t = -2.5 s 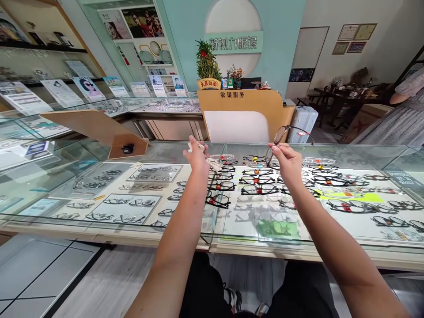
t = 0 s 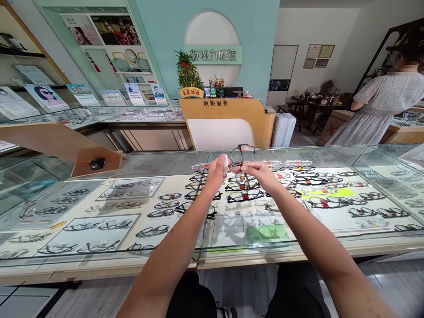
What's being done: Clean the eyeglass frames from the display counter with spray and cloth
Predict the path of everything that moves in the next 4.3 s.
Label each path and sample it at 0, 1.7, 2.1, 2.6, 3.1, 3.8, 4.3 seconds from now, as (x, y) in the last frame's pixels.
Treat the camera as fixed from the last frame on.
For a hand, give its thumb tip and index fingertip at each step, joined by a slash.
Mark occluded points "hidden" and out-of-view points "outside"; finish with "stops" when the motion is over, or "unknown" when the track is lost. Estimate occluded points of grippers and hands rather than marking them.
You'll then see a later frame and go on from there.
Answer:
dark round eyeglasses: (240, 164) (253, 154) (252, 154) (253, 155) (256, 153) (250, 155) (249, 156)
small white spray bottle: (225, 163) (169, 163) (175, 169) stops
beige cleaning cloth: hidden (162, 165) (166, 170) (154, 167) (214, 154) (236, 174) (235, 174)
left hand: (224, 153)/(229, 168) (170, 162)/(168, 164) (179, 168)/(172, 169) (162, 159)/(154, 165) (215, 152)/(205, 146) (234, 166)/(234, 161) (235, 161)/(236, 162)
right hand: (240, 168)/(235, 172) (256, 154)/(248, 155) (255, 154)/(248, 155) (256, 154)/(248, 156) (258, 152)/(252, 154) (251, 156)/(244, 156) (250, 156)/(244, 157)

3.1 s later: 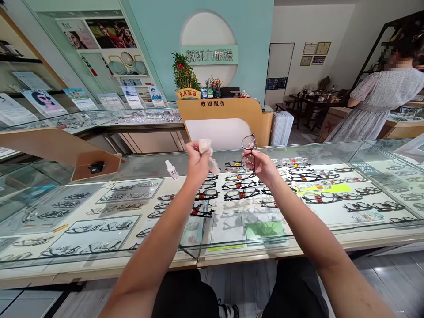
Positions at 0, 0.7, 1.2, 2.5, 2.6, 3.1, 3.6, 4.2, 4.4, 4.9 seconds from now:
beige cleaning cloth: (208, 155) (230, 173) (230, 173) (226, 171) (227, 171) (228, 176) (232, 176) (230, 182) (229, 182) (237, 172)
left hand: (210, 152)/(199, 147) (228, 165)/(229, 161) (229, 160)/(230, 161) (224, 158)/(218, 164) (224, 158)/(218, 164) (227, 162)/(225, 158) (226, 164)/(223, 161) (228, 169)/(224, 160) (225, 165)/(219, 157) (225, 158)/(231, 162)
right hand: (251, 151)/(246, 153) (244, 155)/(237, 156) (243, 155)/(238, 156) (250, 150)/(246, 151) (249, 150)/(244, 152) (246, 152)/(242, 153) (250, 150)/(246, 152) (247, 151)/(244, 153) (245, 154)/(241, 157) (255, 146)/(252, 146)

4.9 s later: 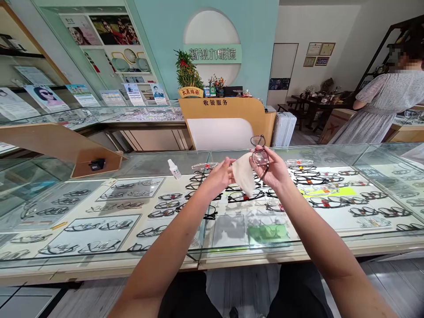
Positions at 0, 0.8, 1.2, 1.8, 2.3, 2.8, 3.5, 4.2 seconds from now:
dark round eyeglasses: (259, 150) (273, 143) (272, 145) (256, 151) (249, 157) (247, 158) (249, 155) (245, 158)
beige cleaning cloth: (244, 173) (247, 163) (245, 166) (240, 171) (238, 175) (239, 179) stops
left hand: (232, 158)/(237, 163) (237, 167)/(232, 170) (237, 164)/(237, 166) (235, 164)/(228, 169) (237, 163)/(237, 167) (244, 169)/(242, 161) (241, 166)/(237, 172) (246, 173)/(247, 171)
right hand: (262, 147)/(260, 147) (276, 141)/(272, 140) (275, 141)/(272, 140) (258, 152)/(252, 153) (248, 158)/(243, 159) (246, 160)/(241, 162) (252, 155)/(246, 156) (249, 159)/(241, 162)

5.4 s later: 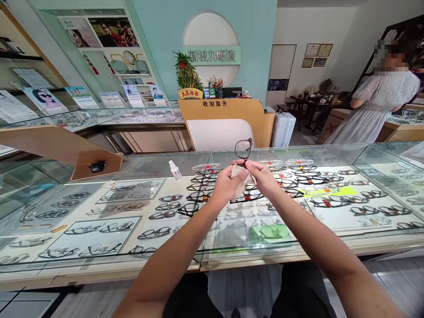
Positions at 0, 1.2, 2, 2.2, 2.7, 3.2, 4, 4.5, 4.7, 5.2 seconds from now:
dark round eyeglasses: (244, 158) (248, 158) (249, 157) (240, 166) (238, 170) (244, 170) (237, 179) (247, 168) stops
beige cleaning cloth: (239, 178) (243, 175) (236, 176) (229, 174) (231, 172) (237, 173) (228, 174) (225, 168) (223, 171) (226, 174)
left hand: (249, 170)/(246, 169) (251, 176)/(250, 167) (232, 160)/(238, 167) (225, 156)/(232, 162) (242, 169)/(236, 170) (242, 172)/(240, 167) (238, 163)/(233, 172) (209, 149)/(217, 154) (208, 149)/(214, 153) (248, 183)/(239, 155)
right hand: (245, 163)/(236, 162) (250, 158)/(241, 162) (253, 157)/(245, 162) (244, 166)/(238, 172) (240, 173)/(236, 183) (244, 169)/(243, 181) (238, 178)/(235, 190) (250, 162)/(247, 172) (252, 160)/(249, 170) (254, 170)/(254, 185)

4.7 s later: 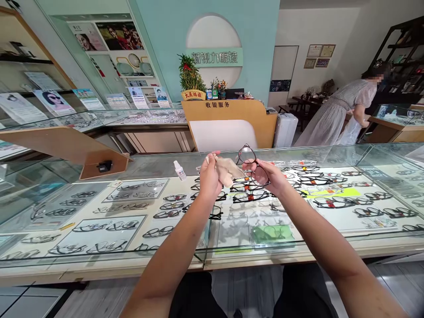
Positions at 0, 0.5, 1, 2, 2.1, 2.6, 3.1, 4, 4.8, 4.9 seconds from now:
dark round eyeglasses: (253, 166) (252, 169) (255, 90) (245, 103) (245, 104) (244, 105) (245, 103) (246, 99) (242, 98) (242, 97)
beige cleaning cloth: (227, 170) (231, 173) (203, 116) (207, 119) (208, 121) (208, 120) (210, 119) stops
left hand: (214, 149)/(218, 153) (252, 183)/(243, 154) (247, 114)/(205, 65) (236, 118)/(215, 96) (236, 118)/(216, 98) (235, 119)/(218, 100) (238, 116)/(219, 94) (236, 116)/(217, 93) (231, 114)/(202, 85) (234, 114)/(203, 83)
right hand: (256, 160)/(253, 170) (259, 169)/(259, 184) (314, 102)/(312, 74) (261, 119)/(272, 94) (260, 121)/(271, 97) (262, 120)/(269, 99) (262, 120)/(270, 97) (266, 115)/(274, 82) stops

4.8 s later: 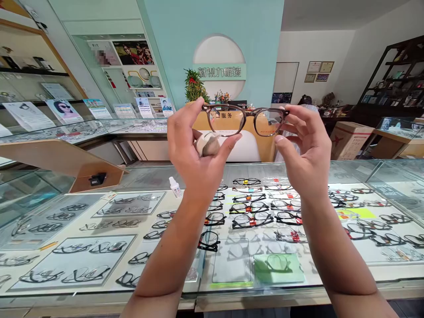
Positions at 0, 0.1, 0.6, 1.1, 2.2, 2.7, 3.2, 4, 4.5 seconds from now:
dark round eyeglasses: (246, 119) (246, 119) (246, 120) (247, 120) (259, 126) (257, 124) (257, 124) (257, 126) (264, 117)
beige cleaning cloth: (209, 144) (209, 144) (210, 140) (205, 141) (216, 146) (218, 145) (218, 147) (217, 150) (232, 176)
left hand: (233, 139)/(201, 104) (237, 139)/(202, 102) (237, 133)/(210, 101) (238, 135)/(206, 103) (250, 146)/(218, 110) (251, 140)/(222, 105) unknown
right hand: (274, 139)/(282, 102) (277, 137)/(283, 102) (287, 132)/(286, 104) (293, 125)/(283, 108) (302, 119)/(294, 116) (298, 118)/(291, 119) (303, 118)/(295, 119) (300, 119)/(290, 118) (283, 134)/(279, 121)

